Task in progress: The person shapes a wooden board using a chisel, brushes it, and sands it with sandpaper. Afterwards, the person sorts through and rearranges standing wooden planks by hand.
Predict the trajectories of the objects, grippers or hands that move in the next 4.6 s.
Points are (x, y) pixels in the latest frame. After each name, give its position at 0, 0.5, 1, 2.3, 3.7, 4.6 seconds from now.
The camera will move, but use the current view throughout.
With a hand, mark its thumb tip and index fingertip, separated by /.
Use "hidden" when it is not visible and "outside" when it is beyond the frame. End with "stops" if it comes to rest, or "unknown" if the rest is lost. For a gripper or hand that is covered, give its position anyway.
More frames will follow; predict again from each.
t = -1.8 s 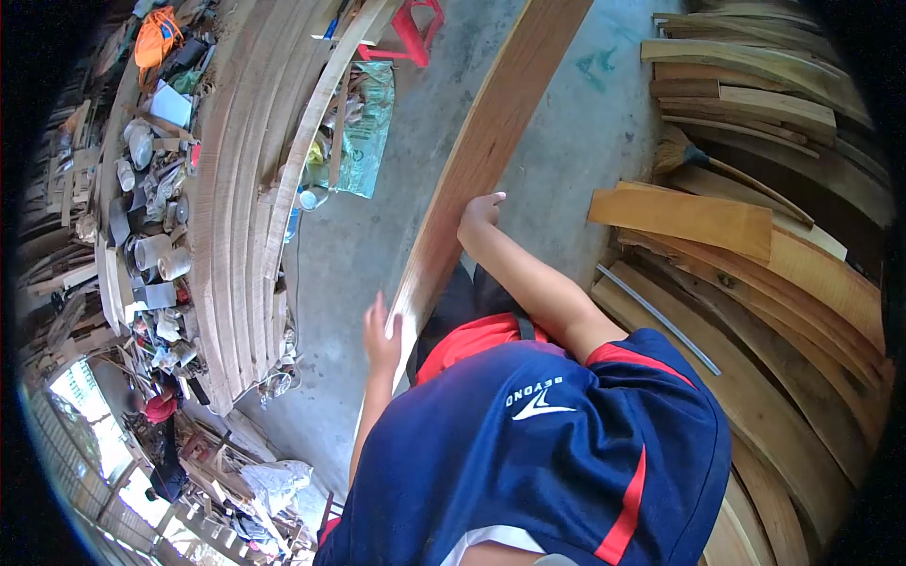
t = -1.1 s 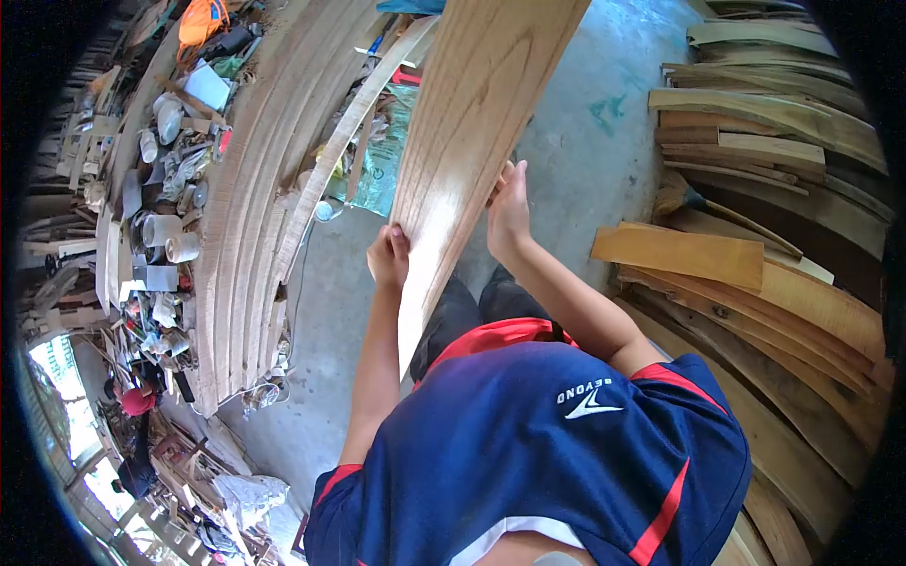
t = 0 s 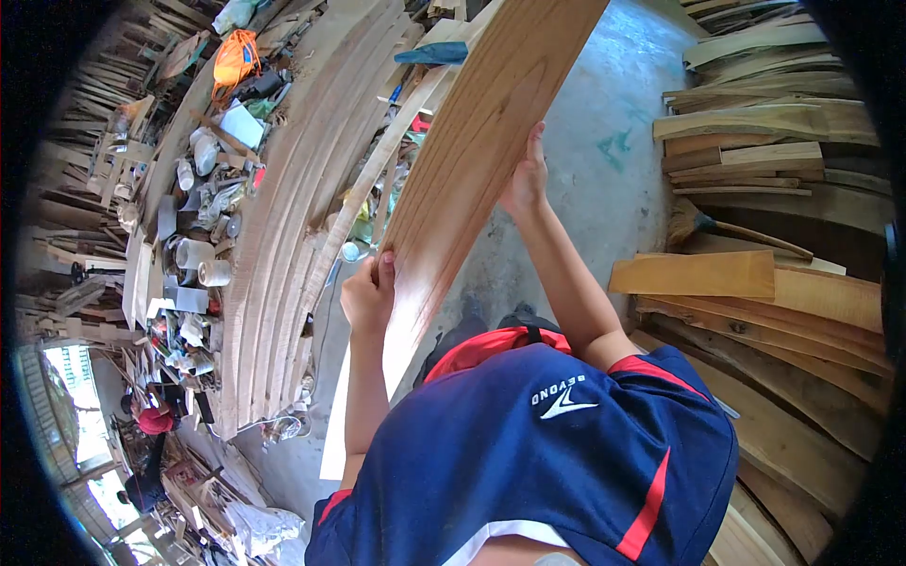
long pale grained wooden board: (464, 177) (464, 176) (482, 212) (696, 121) (746, 530) outside
left hand: (389, 254)/(382, 273) (394, 255)/(384, 274) (423, 280)/(407, 297) (531, 188)/(532, 212) (686, 368)/(686, 347) (568, 417)/(578, 416)
right hand: (546, 124)/(504, 106) (536, 136)/(507, 124) (529, 201)/(495, 196) (643, 234)/(630, 238) (721, 486)/(720, 470) (538, 538)/(537, 542)

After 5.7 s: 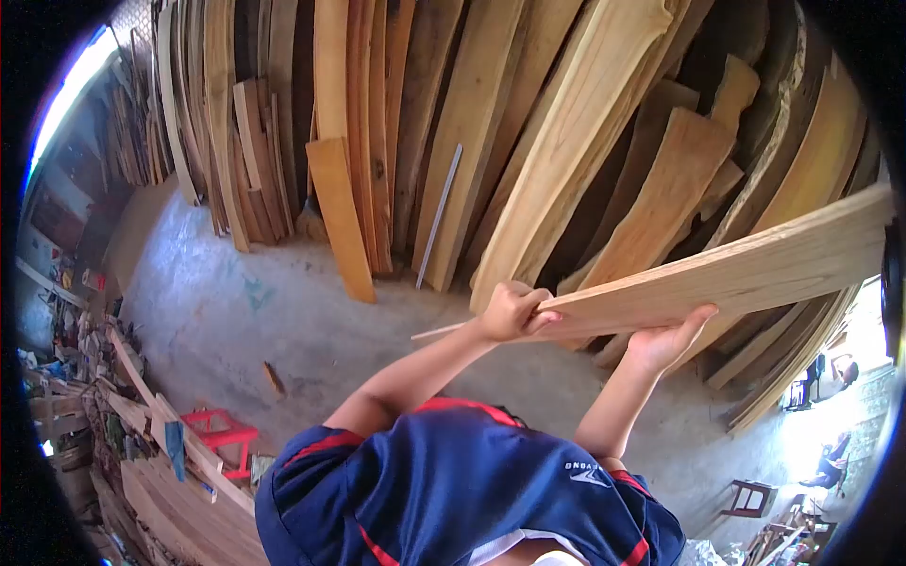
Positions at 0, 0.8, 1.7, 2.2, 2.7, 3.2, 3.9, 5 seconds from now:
long pale grained wooden board: (736, 276) (612, 102) (575, 55) (570, 64) (599, 27) (594, 11) (622, 34) (619, 88)
long metal ruler: (440, 215) (440, 215) (440, 215) (440, 215) (440, 215) (440, 215) (440, 215) (458, 171)
left hand: (561, 319)/(544, 305) (505, 159)/(497, 162) (524, 92)/(523, 112) (514, 97)/(516, 110) (524, 99)/(520, 105) (527, 91)/(524, 95) (533, 104)/(531, 112) (455, 180)/(454, 179)
right hand: (714, 317)/(706, 279) (587, 108)/(600, 115) (559, 34)/(568, 43) (568, 55)/(571, 69) (573, 54)/(584, 64) (578, 45)/(588, 57) (598, 72)/(604, 78) (630, 84)/(642, 97)

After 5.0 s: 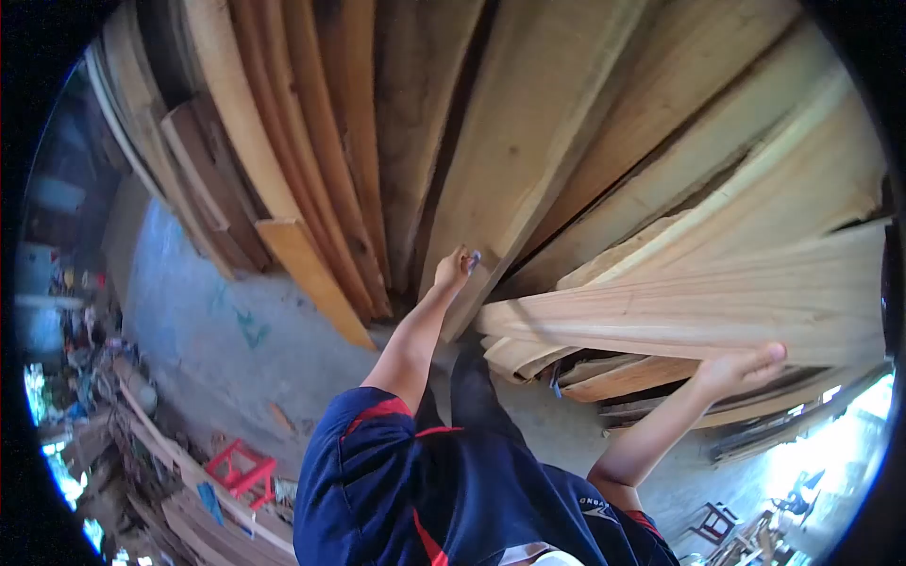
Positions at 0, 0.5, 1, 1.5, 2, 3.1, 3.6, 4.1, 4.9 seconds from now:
long pale grained wooden board: (764, 304) (729, 312) (744, 313) (802, 314) (815, 298) (857, 256) (867, 237) (870, 219) (866, 240)
long metal ruler: (471, 265) (377, 307) (346, 301) (318, 262) (318, 262) hidden hidden hidden hidden
wide thick olive-brown plank: (538, 120) (538, 120) (538, 120) (538, 120) (538, 120) (588, 4) outside outside (607, 5)
left hand: (468, 261)/(465, 258) (370, 279)/(369, 269) (342, 264)/(333, 253) (392, 217)/(391, 201) (510, 22)/(482, 25) outside outside outside unknown
right hand: (783, 351)/(781, 335) (786, 350)/(797, 337) (786, 351)/(795, 347) (765, 363)/(767, 347) (761, 355)/(761, 344) (751, 347)/(760, 327) (755, 336)/(766, 325) (764, 327)/(763, 315) (772, 328)/(755, 328)

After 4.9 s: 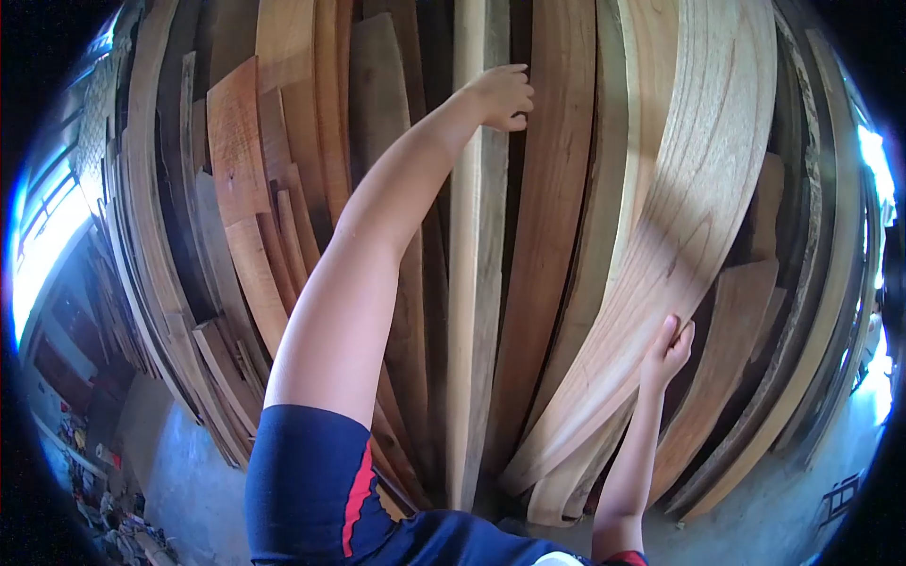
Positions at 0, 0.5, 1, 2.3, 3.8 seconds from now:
long pale grained wooden board: (694, 198) (691, 210) (667, 231) (566, 284) (570, 148)
left hand: (524, 121)/(521, 109) (453, 136)/(448, 125) (498, 292)/(495, 284) (540, 344)/(520, 346) (500, 217)/(494, 193)
right hand: (673, 317)/(668, 329) (667, 324)/(662, 337) (662, 312)/(659, 310) (603, 271)/(598, 287) (549, 293)/(574, 275)

